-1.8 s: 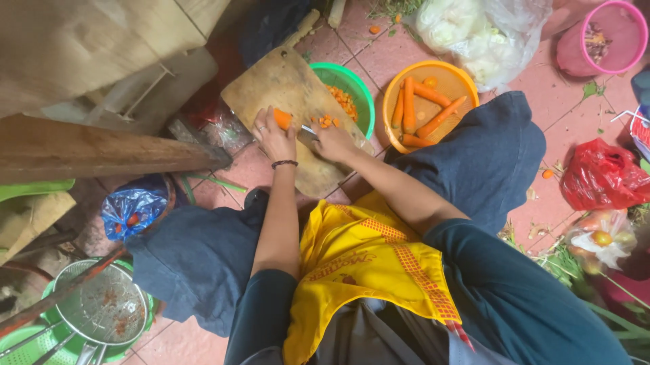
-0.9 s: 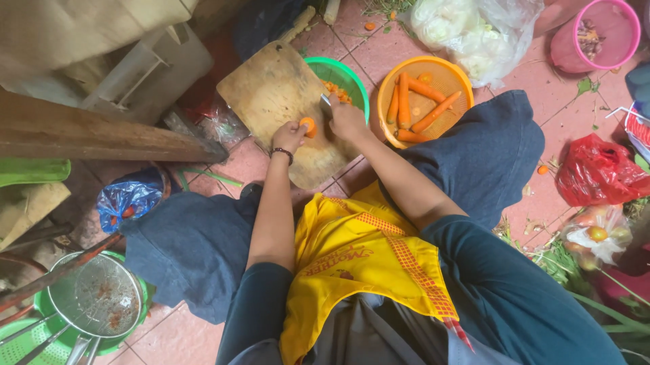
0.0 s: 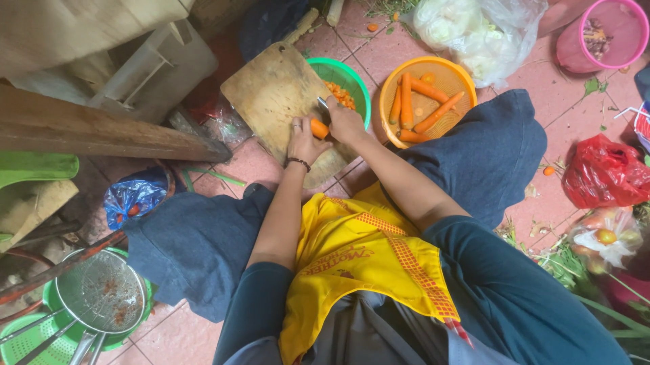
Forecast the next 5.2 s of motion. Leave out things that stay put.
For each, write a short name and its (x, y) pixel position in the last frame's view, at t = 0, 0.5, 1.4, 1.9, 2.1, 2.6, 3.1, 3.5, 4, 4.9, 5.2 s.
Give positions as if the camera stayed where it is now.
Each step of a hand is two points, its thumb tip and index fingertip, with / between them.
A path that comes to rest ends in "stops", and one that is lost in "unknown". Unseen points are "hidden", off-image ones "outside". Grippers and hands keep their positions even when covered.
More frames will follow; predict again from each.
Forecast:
metal crinkle cutter: (323, 104) (324, 106) (320, 106) (317, 104) (314, 107) (315, 110) (315, 111) (313, 114) (310, 112) (314, 111) (314, 118)
left hand: (330, 143)/(312, 115) (316, 129)/(309, 122) (314, 125)/(308, 122) (315, 125)/(309, 123) (314, 125)/(308, 123) (316, 127)/(309, 126) (317, 131)/(312, 129) stops
right hand: (334, 124)/(333, 107) (335, 125)/(335, 108) (332, 123)/(330, 106) (326, 123)/(326, 106) (324, 125)/(321, 107) (327, 128)/(322, 108) (326, 131)/(324, 109) (326, 132)/(321, 109) (321, 128)/(323, 114) (327, 127)/(324, 111) (321, 132)/(323, 122)

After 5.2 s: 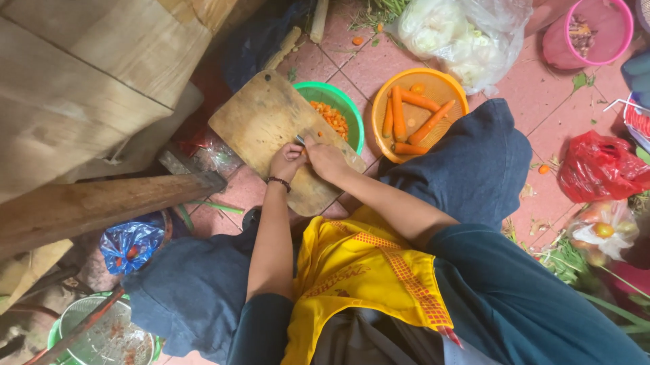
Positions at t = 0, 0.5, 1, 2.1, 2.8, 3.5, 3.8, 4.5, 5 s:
metal crinkle cutter: (302, 142) (317, 147) (316, 148) (318, 148) (321, 142) (300, 139) (302, 142) stops
right hand: (310, 155)/(311, 145) (318, 159)/(319, 133) (317, 159)/(319, 135) (320, 159)/(320, 132) (325, 156)/(327, 123) (310, 155)/(313, 142) (316, 159)/(312, 144) (313, 157)/(311, 141) (316, 159)/(308, 138)

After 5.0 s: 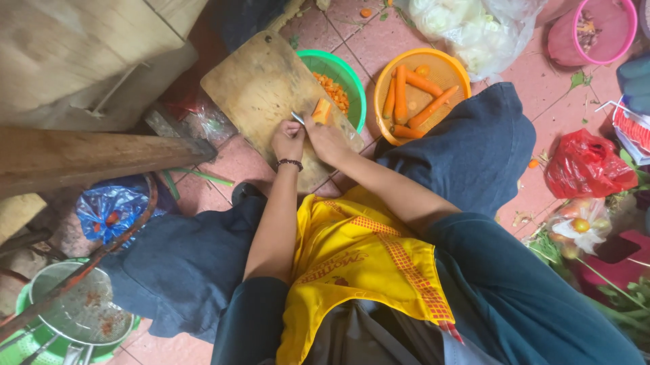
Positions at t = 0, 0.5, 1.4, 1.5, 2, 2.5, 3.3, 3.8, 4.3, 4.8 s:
metal crinkle cutter: (299, 120) (305, 110) (294, 118) (291, 118) (287, 135) (310, 117) (297, 122) (297, 119) (300, 116) (300, 124)
thick carrot chunk: hidden (292, 139) (273, 151) (267, 148) (270, 152) (272, 157) (270, 141) (294, 153) (305, 152) (316, 151)
flat carrot slice: hidden hidden hidden hidden (299, 126) (291, 113) (299, 107) stops
left hand: (303, 129)/(299, 126) (299, 139)/(288, 128) (296, 138)/(288, 131) (296, 137)/(287, 131) (291, 134)/(284, 133) (292, 144)/(297, 129) (297, 141)/(295, 133) (296, 138)/(295, 133) (295, 138)/(296, 132) (276, 138)/(258, 128)
right hand: (315, 134)/(308, 112) (313, 128)/(308, 99) (304, 134)/(297, 112) (304, 135)/(297, 113) (306, 141)/(294, 128) (318, 132)/(318, 114) (312, 134)/(310, 124) (310, 131)/(305, 116) (309, 132)/(306, 114) (310, 139)/(309, 121)

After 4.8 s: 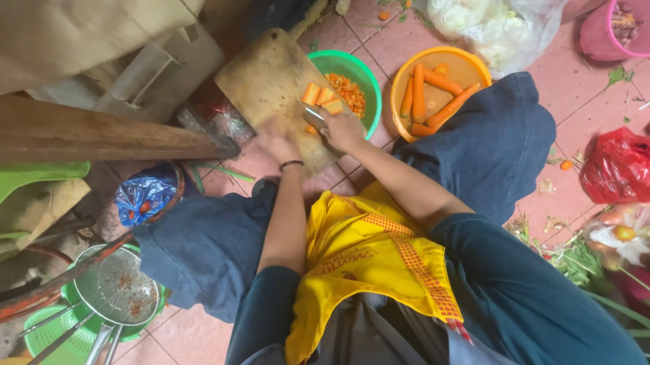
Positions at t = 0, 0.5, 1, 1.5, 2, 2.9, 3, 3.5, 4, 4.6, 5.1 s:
metal crinkle cutter: (315, 116) (368, 81) (365, 84) (324, 121) (341, 102) (330, 108) (332, 106) (323, 111) (320, 108) (349, 102) (334, 101)
wooden cutting board: (282, 100) (307, 105) (296, 99) stops
flat carrot slice: (332, 106) (332, 106) (312, 101) (293, 95) (320, 125) (323, 120) (324, 121) hidden hidden (326, 121) (325, 120)
flat carrot slice: (325, 96) (325, 96) (315, 98) (305, 99) (301, 90) stops
left hand: (292, 130)/(274, 119) (299, 134)/(267, 126) (333, 107)/(342, 94) (294, 104)/(291, 88) (319, 125)/(314, 113) (325, 126)/(324, 117) (328, 128)/(326, 118) (322, 121)/(322, 118) (321, 121)/(318, 117) (324, 130)/(334, 116) (330, 129)/(327, 113)
right hand: (324, 131)/(323, 113) (366, 95)/(375, 79) (369, 98)/(372, 81) (332, 138)/(324, 124) (345, 117)/(346, 96) (337, 120)/(338, 106) (337, 120)/(338, 105) (334, 119)/(336, 114) (332, 122)/(332, 115) (349, 113)/(357, 98) (338, 116)/(343, 102)

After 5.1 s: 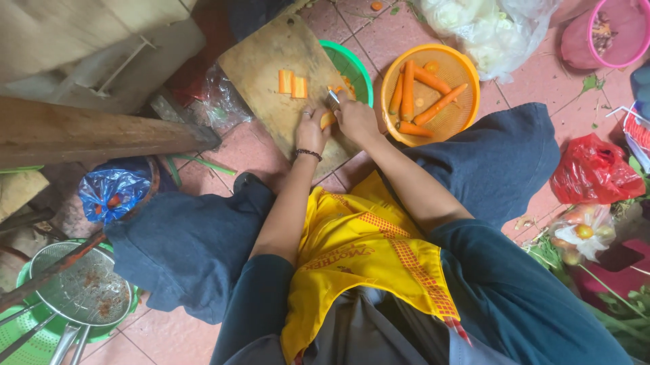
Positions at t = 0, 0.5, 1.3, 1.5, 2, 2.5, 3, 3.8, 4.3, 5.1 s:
metal crinkle cutter: (333, 98) (334, 99) (317, 107) (324, 102) (334, 112) (361, 100) (359, 96) (326, 98) (315, 104) (316, 112)
flat carrot slice: (327, 120) (327, 121) (322, 121) (321, 121) (320, 123) (333, 103) hidden hidden hidden hidden
flat carrot slice: (300, 87) (300, 87) (300, 87) (300, 87) (300, 87) (300, 87) (300, 87) (316, 123) (314, 125) (319, 122)
left hand: (327, 126)/(325, 110) (328, 128)/(324, 113) (318, 125)/(317, 109) (320, 127)/(317, 118) (320, 129)/(315, 116) (337, 115)/(321, 82) (313, 86)/(314, 68) (311, 121)/(305, 111) (314, 120)/(311, 116) (313, 121)/(312, 117)
right hand: (337, 113)/(343, 99) (335, 112)/(341, 98) (328, 116)/(329, 103) (327, 114)/(331, 100) (334, 105)/(342, 90) (360, 101)/(368, 93) (363, 95)/(368, 81) (328, 111)/(331, 95) (322, 118)/(322, 101) (323, 122)/(324, 111)

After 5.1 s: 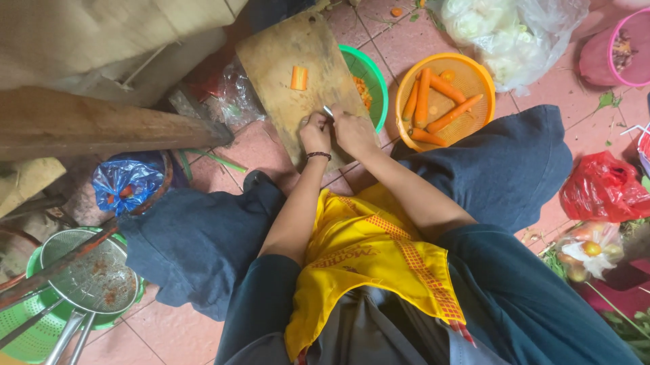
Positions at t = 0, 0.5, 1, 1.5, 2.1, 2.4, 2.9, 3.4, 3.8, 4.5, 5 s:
metal crinkle cutter: (329, 113) (348, 93) (350, 97) (345, 93) (335, 100) (334, 104) (336, 102) (336, 100) (346, 100) (332, 108) (336, 105)
right hand: (336, 123)/(337, 112) (346, 105)/(354, 87) (351, 111)/(357, 96) (348, 107)/(354, 96) (343, 112)/(343, 100) (345, 117)/(344, 107) (339, 115)/(343, 101) (342, 111)/(343, 98) (345, 113)/(350, 98) (337, 119)/(340, 107) (335, 119)/(341, 101)

